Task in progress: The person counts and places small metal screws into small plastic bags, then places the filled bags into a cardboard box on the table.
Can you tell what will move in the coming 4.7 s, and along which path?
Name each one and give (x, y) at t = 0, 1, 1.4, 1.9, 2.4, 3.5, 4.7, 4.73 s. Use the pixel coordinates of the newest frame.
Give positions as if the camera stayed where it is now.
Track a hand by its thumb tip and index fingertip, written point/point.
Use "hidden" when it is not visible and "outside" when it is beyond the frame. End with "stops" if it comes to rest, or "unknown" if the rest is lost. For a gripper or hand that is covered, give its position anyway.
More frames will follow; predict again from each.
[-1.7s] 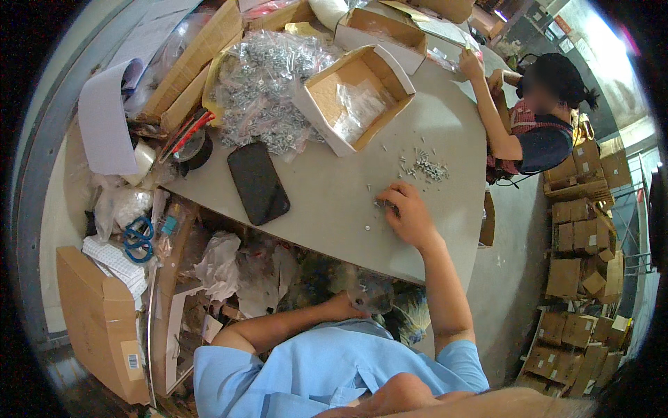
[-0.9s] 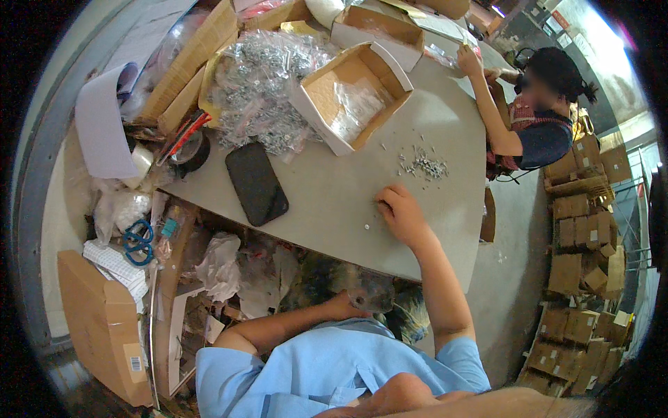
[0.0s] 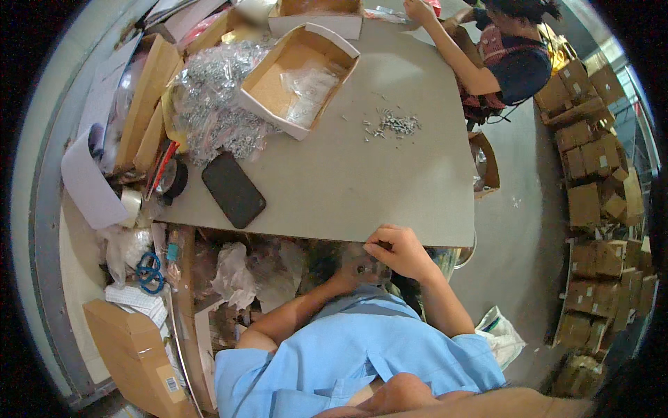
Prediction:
small clear plastic bag: (363, 270) (343, 269) (313, 214) hidden hidden hidden hidden hidden
left hand: (377, 279)/(376, 261) (342, 259)/(341, 254) (294, 193)/(292, 198) (322, 101)/(313, 91) (362, 131)/(360, 113) (372, 152)/(370, 146) (392, 181)/(391, 170) (392, 181)/(391, 171)
right hand: (370, 250)/(370, 246) (354, 266)/(358, 257) (375, 249)/(376, 241) (513, 222)/(524, 218) (524, 256)/(529, 246) (407, 134)/(400, 121) (382, 110)/(381, 100) (382, 113)/(381, 103)

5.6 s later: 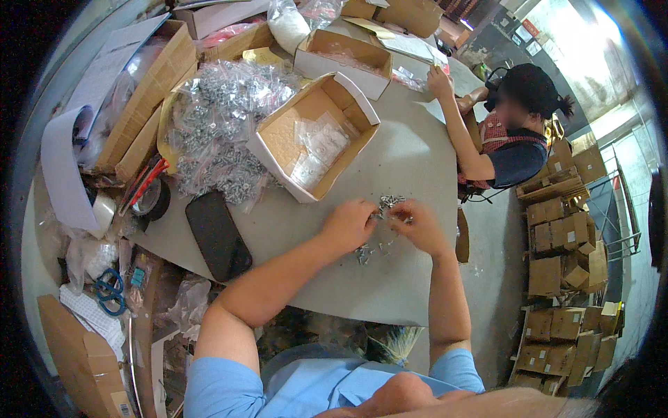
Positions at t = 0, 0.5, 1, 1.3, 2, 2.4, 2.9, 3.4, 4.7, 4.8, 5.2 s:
bunch of small metal screws: (386, 207) (381, 211) (386, 210) (379, 212) (364, 253) (364, 253) (364, 253) (365, 252) (370, 259) (368, 256) (367, 269)
left hand: (372, 220)/(372, 211) (372, 216)/(373, 206) (373, 217)/(372, 208) (372, 217)/(373, 206) (370, 216)/(373, 205) (371, 218)/(377, 210) (360, 224)/(358, 221) (359, 236)/(359, 232) (358, 252)/(367, 244) (360, 241)/(367, 232) (361, 222)/(362, 213)
right hand: (392, 226)/(388, 213) (396, 211)/(389, 203) (396, 219)/(391, 207) (390, 210)/(386, 202) (395, 223)/(394, 209) (398, 226)/(397, 218) (387, 226)/(388, 217) (400, 244)/(399, 235) (393, 254)/(391, 247) (388, 253)/(386, 244) (360, 269)/(360, 257)

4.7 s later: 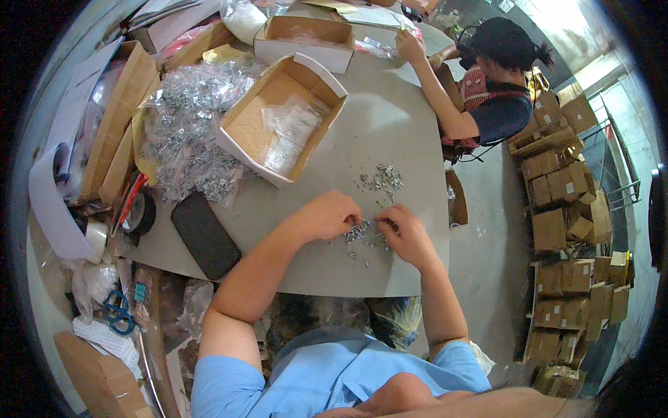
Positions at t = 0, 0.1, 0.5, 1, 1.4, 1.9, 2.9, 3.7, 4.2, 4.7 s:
bunch of small metal screws: (360, 233) (358, 231) (358, 244) (360, 259) (360, 259) (364, 257) stops
left hand: (347, 228)/(355, 219) (346, 217)/(353, 207) (344, 197)/(345, 188) (346, 191)/(346, 182) (347, 193)/(347, 184) (367, 246)/(370, 238) (364, 233)/(364, 227) (369, 247)/(375, 237) (369, 252)/(374, 242) (371, 245)/(372, 236)
right hand: (383, 225)/(380, 218) (377, 224)/(374, 215) (351, 245)/(350, 233) (336, 229)/(344, 209) (394, 202)/(399, 195) (387, 251)/(385, 245) (383, 244)/(382, 237) (387, 238)/(391, 215) (379, 194)/(391, 172) (393, 196)/(392, 188)

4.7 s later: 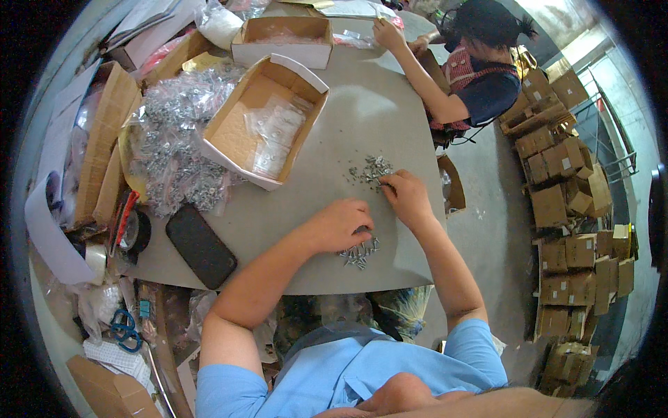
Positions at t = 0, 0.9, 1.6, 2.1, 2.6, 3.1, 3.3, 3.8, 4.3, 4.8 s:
left hand: (367, 240)/(367, 230) (361, 219)/(361, 209) (361, 219)/(362, 209) (360, 218)/(361, 208) (358, 216)/(359, 206) (357, 216)/(358, 207) (357, 216)/(359, 207) (351, 205)/(352, 196) (357, 211)/(359, 201) (377, 254)/(377, 247)
right hand: (386, 187)/(384, 180) (388, 215)/(389, 207) (390, 195)/(389, 187) (384, 181)/(380, 173) (377, 198)/(374, 187) (373, 182)/(370, 175) (378, 180)/(374, 172) (375, 181)/(375, 178) (393, 197)/(390, 188) (395, 179)/(388, 170)

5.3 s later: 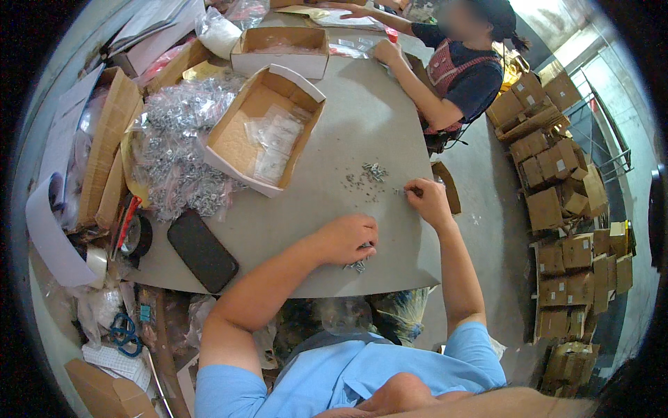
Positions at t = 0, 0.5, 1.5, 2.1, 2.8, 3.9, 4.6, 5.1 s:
left hand: (373, 254)/(370, 247) (371, 247)/(379, 235) (373, 254)/(380, 240) (372, 251)/(381, 234) (376, 245)/(382, 218) (373, 258)/(379, 247) (372, 251)/(379, 237) (372, 245)/(379, 231)
right hand: (409, 194)/(408, 187) (400, 195)/(399, 188) (393, 191)/(393, 184) (383, 181)/(384, 173) (388, 213)/(385, 206) (385, 183)/(384, 174) (400, 179)/(399, 167) (402, 186)/(398, 178)

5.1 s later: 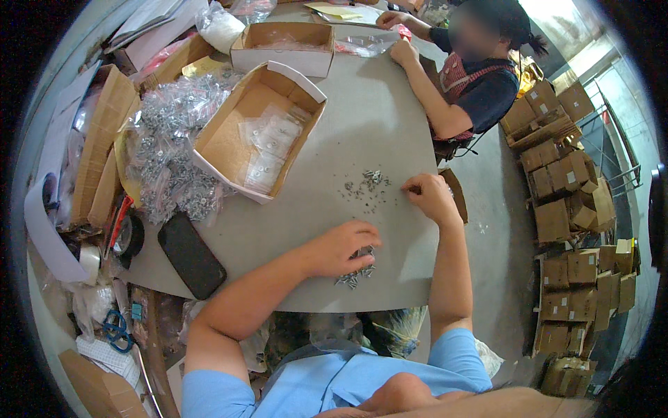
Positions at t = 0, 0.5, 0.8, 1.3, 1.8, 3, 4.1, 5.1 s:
left hand: (369, 259)/(376, 244) (365, 241)/(371, 227) (371, 267)/(380, 255) (364, 233)/(367, 219) (342, 199)/(344, 188) (362, 229)/(365, 219) (332, 187)/(345, 189) (336, 189)/(350, 196)
right hand: (406, 196)/(402, 187) (387, 180)/(381, 170) (379, 177)/(374, 169) (386, 181)/(382, 177) (362, 227)/(357, 223) (384, 186)/(382, 178) (384, 186)/(382, 178) (376, 178)/(370, 169)

